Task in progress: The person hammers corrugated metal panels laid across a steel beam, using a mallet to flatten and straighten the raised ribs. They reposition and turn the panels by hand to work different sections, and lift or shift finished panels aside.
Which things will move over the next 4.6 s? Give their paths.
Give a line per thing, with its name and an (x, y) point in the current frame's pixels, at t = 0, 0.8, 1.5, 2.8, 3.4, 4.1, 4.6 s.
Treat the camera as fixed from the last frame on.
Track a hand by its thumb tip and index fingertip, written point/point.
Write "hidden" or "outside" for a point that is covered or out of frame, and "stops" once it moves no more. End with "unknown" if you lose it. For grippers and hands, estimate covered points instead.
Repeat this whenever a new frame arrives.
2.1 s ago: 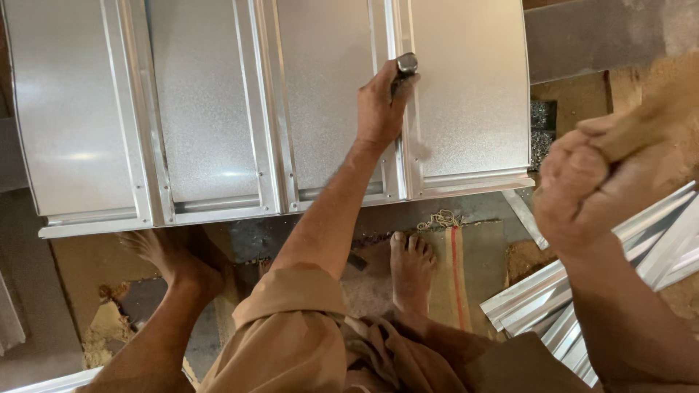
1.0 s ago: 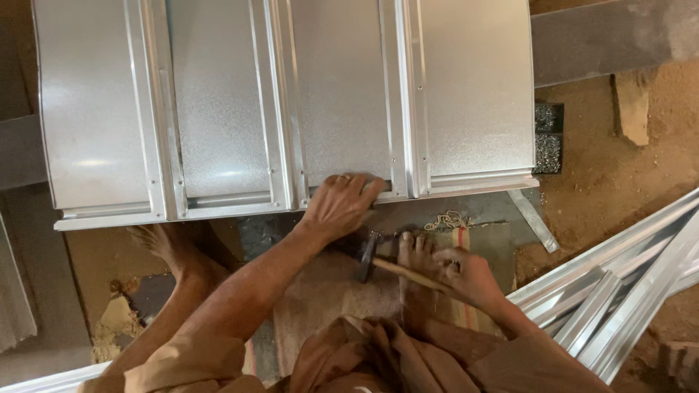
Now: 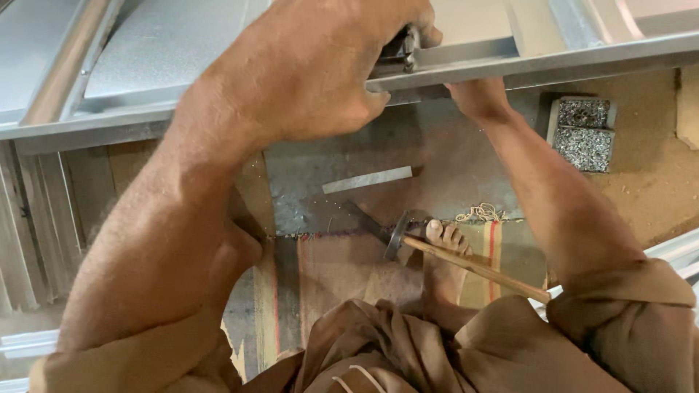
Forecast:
ribbed sheet metal panel: (251, 27) (321, 57) (336, 49) (336, 49) (411, 57) (434, 30) (410, 73)
wooden-handled hammer: (457, 260) (494, 157) (567, 48) (427, 263) (443, 260) (443, 260) (441, 252)
short steel punch tool: (399, 49) (435, 62) (449, 67) (332, 124) (352, 100) (412, 31) hidden
left hand: (373, 80)/(417, 37) (375, 171)/(398, 155) (448, 70)/(449, 60) (342, 116)/(334, 91) (405, 195)/(402, 160) (383, 78)/(387, 37) (381, 183)/(400, 167)
right hand: (440, 53)/(441, 54) (512, 195)/(526, 198) (575, 108)/(584, 123) (459, 275)/(456, 276) (467, 226)/(464, 226) (432, 76)/(443, 50) (464, 278)/(477, 269)

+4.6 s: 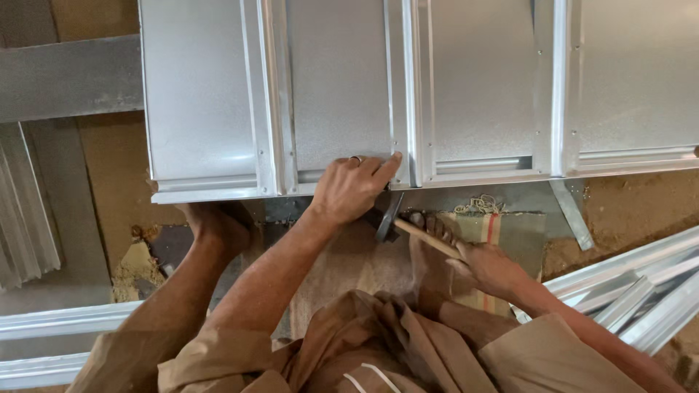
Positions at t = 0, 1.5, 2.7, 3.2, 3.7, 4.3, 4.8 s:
ribbed sheet metal panel: (410, 55) (414, 43) (425, 26) (425, 11) (431, 19) (415, 46) (409, 49)
wooden-handled hammer: (428, 239) (515, 70) (448, 246) (448, 246) (448, 246) (440, 240) (453, 94)
short steel punch tool: hidden (415, 55) (375, 170) (387, 41) (415, 19) (375, 186) (373, 183)
left hand: (372, 167)/(392, 153) (421, 60)/(418, 50) (353, 158)/(358, 160) (360, 42)/(364, 25) (389, 36)/outside (355, 171)/(359, 174) (373, 183)/(363, 176)
right hand: (448, 265)/(461, 256) (548, 137)/(556, 144) (460, 211)/(455, 209) (425, 81)/(424, 83) (392, 35)/(395, 16) (464, 261)/(476, 249) (481, 131)/(493, 126)

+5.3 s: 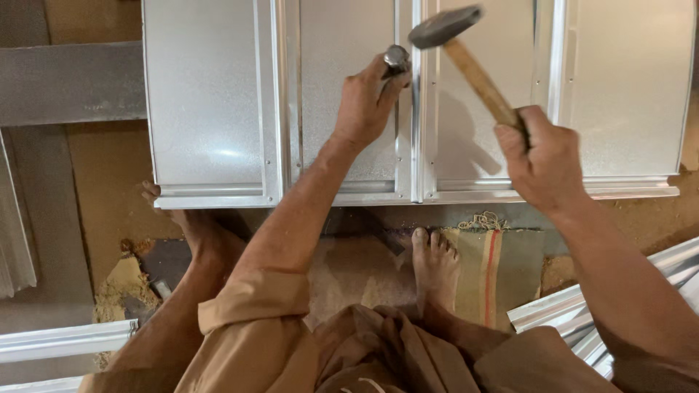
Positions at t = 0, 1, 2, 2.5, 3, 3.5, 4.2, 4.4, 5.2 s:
ribbed sheet metal panel: (418, 60) (418, 60) (418, 60) (418, 60) (384, 18) (379, 36) (443, 38) (436, 67) (475, 64)
wooden-handled hammer: (481, 83) (429, 104) (415, 104) (375, 226) (430, 264) (430, 264) (430, 264) (430, 264) (422, 158)
short steel punch tool: (393, 63) (356, 97) (353, 93) (224, 93) hidden hidden (384, 63) (385, 141) (323, 89)
left hand: (398, 75)/(396, 69) (363, 93)/(362, 87) (359, 93)/(356, 87) (241, 95)/(234, 92) (247, 122)/(228, 92) (303, 163)/(310, 147) (316, 40)/(342, 14) (338, 125)/(352, 116) (335, 65)/(333, 90)
right hand: (501, 124)/(509, 126) (417, 152)/(434, 154) (406, 145)/(418, 148) (387, 235)/(401, 240) (489, 137)/(480, 137) (360, 228)/(356, 226) (378, 76)/(380, 71) (416, 113)/(414, 100) (474, 194)/(492, 188)

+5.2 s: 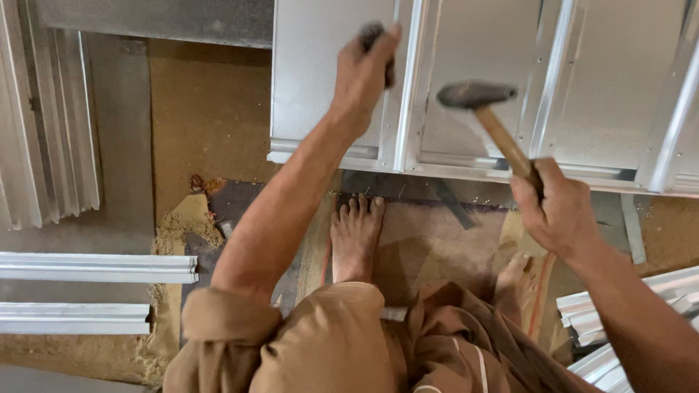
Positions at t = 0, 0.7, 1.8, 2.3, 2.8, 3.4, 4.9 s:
ribbed sheet metal panel: (546, 49) (546, 49) (544, 28) (544, 52) (548, 48) (552, 44) (554, 30)
wooden-handled hammer: (500, 136) (532, 44) (469, 253) (486, 248) (486, 248) (486, 240) (581, 147)
short steel punch tool: (379, 52) (418, 46) (389, 146) (423, 140) hidden hidden (360, 9)
left hand: (398, 28)/(388, 55) (428, 54)/(424, 46) (403, 148)/(386, 128) (397, 119)/(407, 115) unknown
right hand: (509, 184)/(527, 182) (535, 110)/(552, 117) (505, 252)/(509, 258) (443, 201)/(438, 194) (429, 49)/(428, 40) (511, 260)/(510, 248) (625, 105)/(591, 110)

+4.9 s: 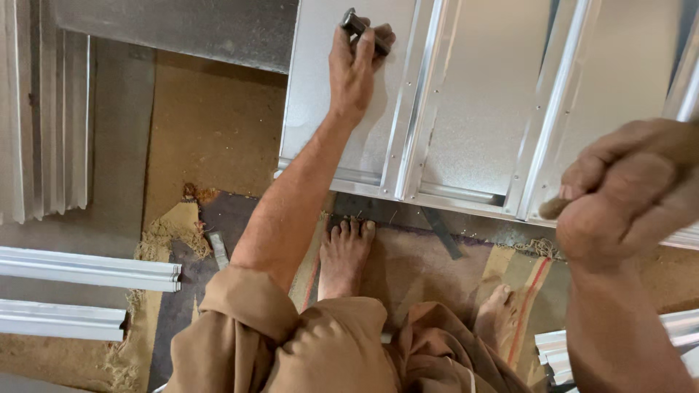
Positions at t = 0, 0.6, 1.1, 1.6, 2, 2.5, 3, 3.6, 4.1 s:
ribbed sheet metal panel: (546, 76) (524, 52) (375, 26) (381, 48) (497, 81) outside (378, 77) stops
wooden-handled hammer: (562, 204) (460, 301) (452, 305) (452, 305) (452, 305) (452, 305) (417, 284) (640, 181) (616, 134)
short steel punch tool: (366, 33) (338, 159) (159, 128) (275, 158) (413, 194) (486, 123) (449, 120) (429, 119) (507, 55)
left hand: (369, 35)/(371, 27) (341, 173)/(324, 149) (176, 147)/(153, 136) (372, 199)/(399, 185) (398, 192)/(446, 179) (450, 168)/(508, 135) (364, 219)/(391, 213) (442, 99)/(436, 115) (520, 63)/(519, 51)
right hand: (607, 154)/(576, 154) (464, 310)/(474, 320) (416, 258)/(408, 256) (437, 248)/(431, 242) (495, 120)/(501, 114) (512, 95)/(520, 88) (404, 295)/(413, 287) (549, 211)/(551, 210) (556, 173)/(557, 175)

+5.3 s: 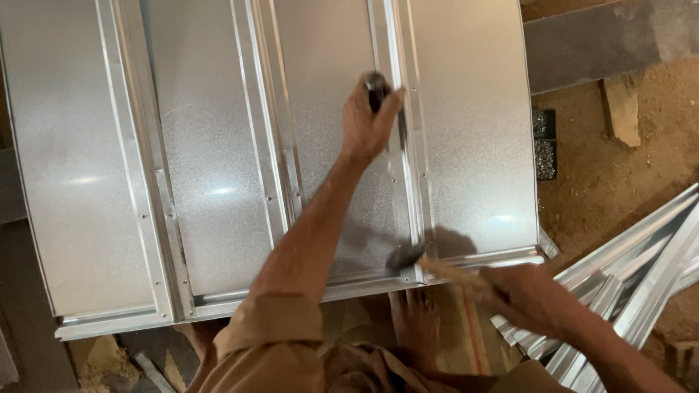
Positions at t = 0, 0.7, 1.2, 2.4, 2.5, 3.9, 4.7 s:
ribbed sheet metal panel: (275, 126) (275, 135) (444, 80) (285, 139) (286, 141) (291, 137) (323, 111)
wooden-handled hammer: (448, 273) (416, 314) (416, 314) (430, 270) (453, 182) (598, 132) (423, 284)
short steel punch tool: (376, 92) (357, 270) (329, 145) hidden hidden (359, 34) hidden
left hand: (402, 99)/(390, 101) (332, 255)/(363, 236) (314, 223)/(357, 123) (352, 259)/(363, 245) (351, 259)/(365, 244) (356, 25)/(357, 26) (312, 237)/(335, 218)
right hand: (480, 291)/(494, 291) (433, 241)/(427, 245) (418, 52)/(419, 53) (466, 281)/(475, 271) (478, 219)/(485, 215) (580, 119)/(567, 123) (451, 264)/(439, 261)

